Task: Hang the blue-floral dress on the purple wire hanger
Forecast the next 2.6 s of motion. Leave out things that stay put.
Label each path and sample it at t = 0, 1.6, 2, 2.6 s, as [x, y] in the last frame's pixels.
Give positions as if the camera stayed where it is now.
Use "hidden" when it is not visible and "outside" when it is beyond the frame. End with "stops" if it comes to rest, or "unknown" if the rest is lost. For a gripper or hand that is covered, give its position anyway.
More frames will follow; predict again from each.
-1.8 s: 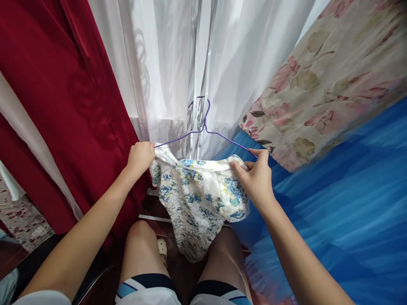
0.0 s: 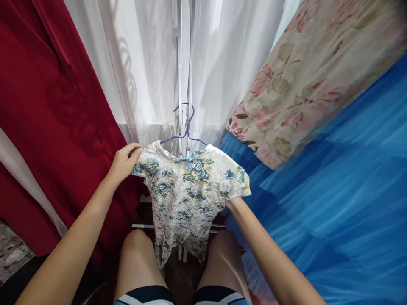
blue-floral white dress: [188, 195] hidden hidden [171, 197]
purple wire hanger: [187, 136] [175, 133] stops

